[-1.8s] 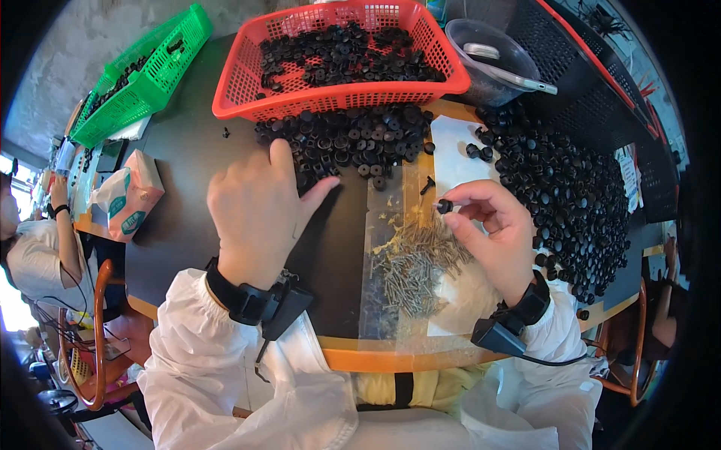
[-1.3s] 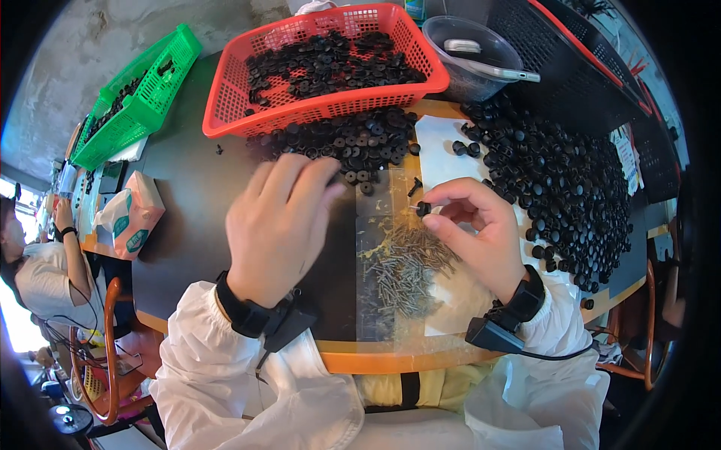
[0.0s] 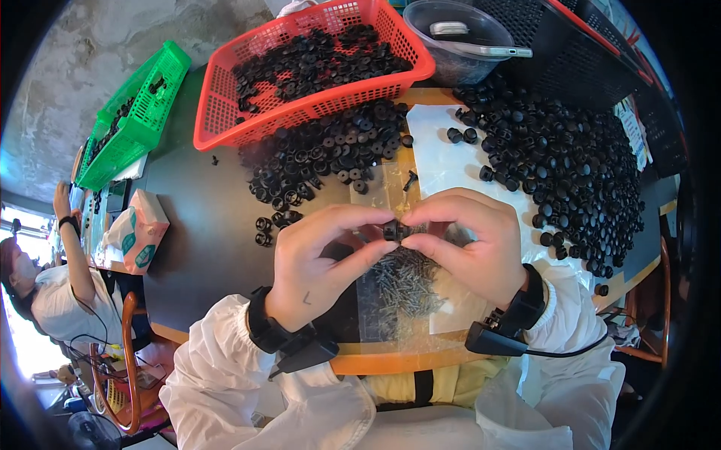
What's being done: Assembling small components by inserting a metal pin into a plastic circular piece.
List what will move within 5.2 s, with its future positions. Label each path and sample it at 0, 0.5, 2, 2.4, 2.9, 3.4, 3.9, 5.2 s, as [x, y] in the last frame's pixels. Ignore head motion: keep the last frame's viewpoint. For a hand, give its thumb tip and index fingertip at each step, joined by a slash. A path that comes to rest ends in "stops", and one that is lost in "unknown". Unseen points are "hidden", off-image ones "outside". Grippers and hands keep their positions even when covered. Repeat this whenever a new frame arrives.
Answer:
black plastic disc with metal pin: [402, 231] [403, 230] [403, 234] [405, 243] [405, 269] [417, 225] hidden hidden
black round plastic cap: [391, 231] [391, 229] [393, 233] [397, 242] [402, 269] [416, 225] hidden hidden
left hand: [382, 249]/[383, 214] [385, 249]/[384, 212] [386, 248]/[388, 212] [388, 261]/[392, 224] [383, 270]/[407, 256] [393, 263]/[401, 216] [306, 198]/[300, 169] [355, 191]/[361, 171]
right hand: [411, 246]/[408, 218] [415, 242]/[409, 216] [410, 248]/[410, 222] [408, 260]/[405, 221] [412, 278]/[390, 242] [429, 236]/[417, 207] [561, 111]/[562, 101] [434, 155]/[419, 108]

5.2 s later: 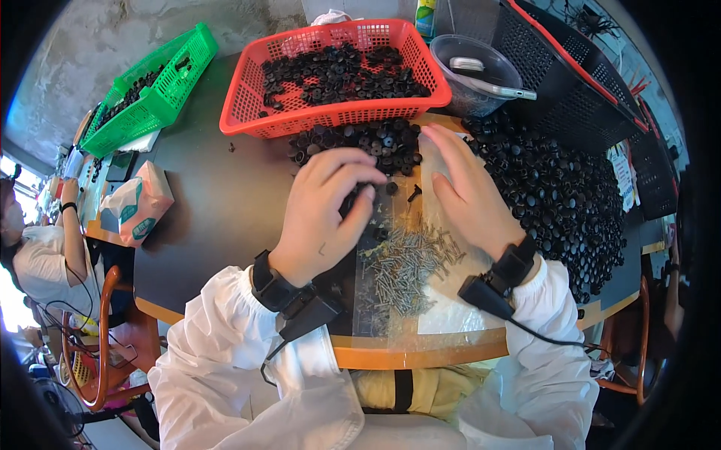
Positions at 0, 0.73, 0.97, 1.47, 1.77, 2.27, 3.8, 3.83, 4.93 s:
pile of black plastic rings and discs: [355, 152] [348, 171] [341, 170] [348, 184] [341, 169] stops
small black plastic disc: hidden hidden hidden hidden hidden [428, 203] [433, 234] stops
left hand: [367, 194]/[376, 177] [356, 347]/[361, 319] [339, 328]/[345, 316] [330, 252]/[336, 236] [376, 225]/[383, 207] [385, 240]/[393, 226] [402, 238]/[409, 210] [403, 240]/[410, 212] [398, 242]/[402, 227]
right hand: [439, 174]/[432, 131] [411, 156]/[402, 125] [398, 159]/[395, 131] [432, 197]/[400, 166] [456, 200]/[443, 178] [438, 214]/[428, 191] [425, 243]/[422, 228] stops

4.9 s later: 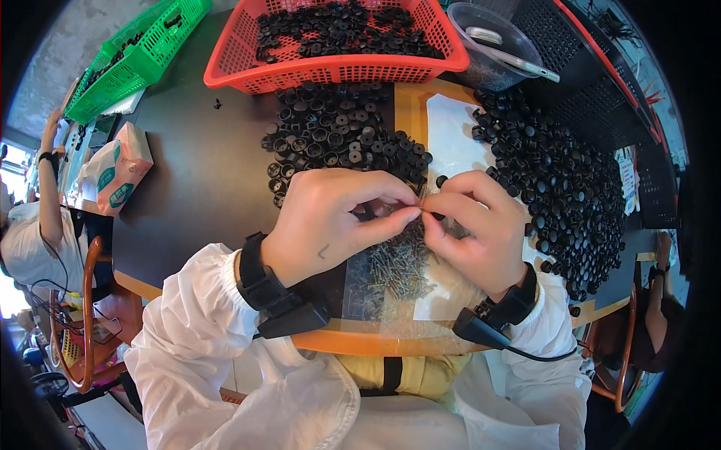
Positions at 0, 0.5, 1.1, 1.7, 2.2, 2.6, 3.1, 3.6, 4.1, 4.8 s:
small black plastic disc: [434, 214] [419, 207] [433, 199] [430, 210] [462, 168] [454, 172] [429, 209] [422, 218] [419, 219] [418, 223]
metal pin: [421, 207] hidden hidden hidden [465, 168] [452, 171] [422, 209] hidden hidden hidden
black round plastic cap: hidden hidden hidden hidden hidden [354, 200] [406, 200] [410, 217] stops
left hand: [398, 217]/[404, 201] [396, 201]/[401, 186] [394, 210]/[406, 197] [403, 224]/[413, 211] [361, 222]/[357, 182] [328, 214]/[351, 184] [393, 219]/[403, 184] [398, 234]/[406, 198] [392, 232]/[401, 199] [391, 234]/[404, 202]
right hand: [431, 218]/[432, 204] [422, 219]/[423, 202] [433, 211]/[430, 189] [428, 224]/[426, 197] [469, 171]/[456, 159] [461, 176]/[448, 159] [432, 219]/[429, 195] [422, 233]/[422, 207] [420, 233]/[423, 208] [415, 238]/[421, 210]

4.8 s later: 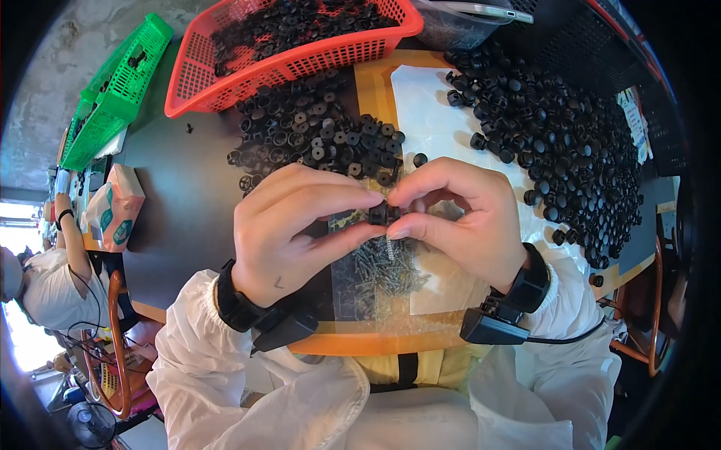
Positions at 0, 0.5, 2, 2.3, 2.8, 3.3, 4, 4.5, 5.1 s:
small black plastic disc: [392, 214] [392, 233] [393, 240] [389, 241] [397, 254] [414, 191] hidden hidden hidden
black round plastic cap: [380, 214] [387, 233] [389, 237] [385, 239] [394, 254] [411, 191] hidden hidden hidden
small black plastic disc: [420, 160] [420, 160] [420, 160] [420, 160] [420, 160] [421, 161] [422, 163] [403, 180] [373, 205]
left hand: [368, 229]/[370, 194] [369, 242]/[385, 207] [370, 243]/[401, 219] [382, 261]/[388, 226] [388, 258]/[399, 243] [363, 207]/[367, 176] [351, 189]/[368, 175] [379, 229]/[404, 203] [376, 226]/[368, 186]
right hand: [392, 231]/[393, 198] [385, 262]/[373, 211] [384, 270]/[377, 233] [385, 270]/[378, 230] [396, 262]/[380, 234] [409, 213]/[407, 174] [433, 174]/[423, 148] [403, 233]/[390, 201] [416, 205]/[397, 173]

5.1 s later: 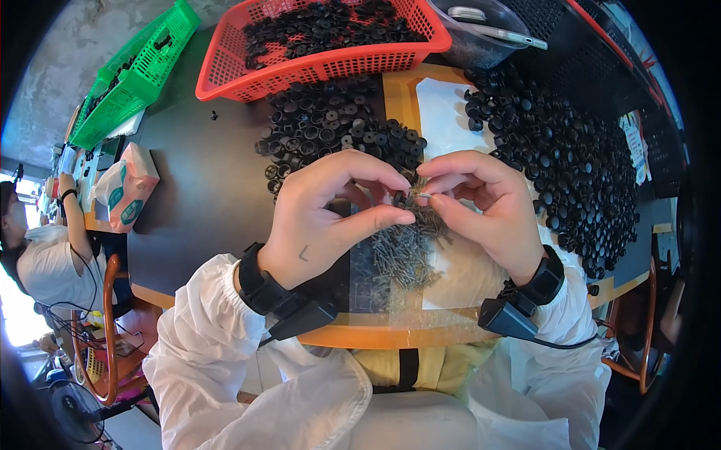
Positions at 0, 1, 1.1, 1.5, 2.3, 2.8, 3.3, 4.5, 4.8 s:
small black plastic disc: [400, 200] [406, 204] [408, 205] [405, 194] [422, 212] [423, 219] [443, 169] [414, 215] [411, 215]
metal pin: [420, 195] [427, 192] [428, 192] [431, 190] [429, 206] [427, 216] [445, 169] [397, 215] hidden
left hand: [398, 222]/[395, 183] [407, 229]/[407, 194] [408, 230]/[408, 195] [395, 207]/[400, 175] [405, 220]/[413, 194] [405, 222]/[405, 153] [321, 221]/[327, 180] [385, 241]/[383, 197] [383, 238]/[379, 194]
right hand: [436, 204]/[422, 174] [420, 226]/[416, 200] [419, 228]/[419, 211] [442, 205]/[437, 182] [437, 217]/[429, 202] [423, 238]/[417, 200] [439, 191]/[446, 156] [412, 234]/[415, 203] [410, 233]/[413, 203]

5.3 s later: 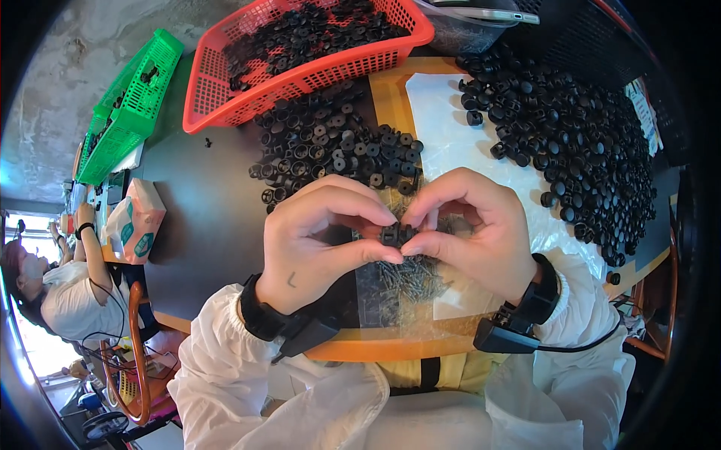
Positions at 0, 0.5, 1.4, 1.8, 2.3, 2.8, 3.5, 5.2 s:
small black plastic disc: [406, 234] [407, 238] [411, 259] [457, 138] hidden hidden hidden hidden
black round plastic cap: [391, 235] [395, 236] [406, 259] [455, 138] hidden hidden hidden hidden
small black plastic disc: hidden hidden hidden hidden hidden [428, 148] [430, 167] [430, 169]
left hand: [391, 254]/[383, 215] [394, 254]/[387, 216] [399, 263]/[405, 241] [391, 248]/[365, 197] [357, 206]/[375, 195] [375, 225]/[382, 205] [374, 225]/[374, 217] [356, 211]/[348, 186]
right hand: [409, 247]/[409, 216] [408, 252]/[418, 226] [408, 277]/[396, 247] [467, 157]/[461, 121] [439, 160]/[418, 133] [438, 164]/[437, 144] [440, 177]/[432, 155] [438, 182]/[428, 159]

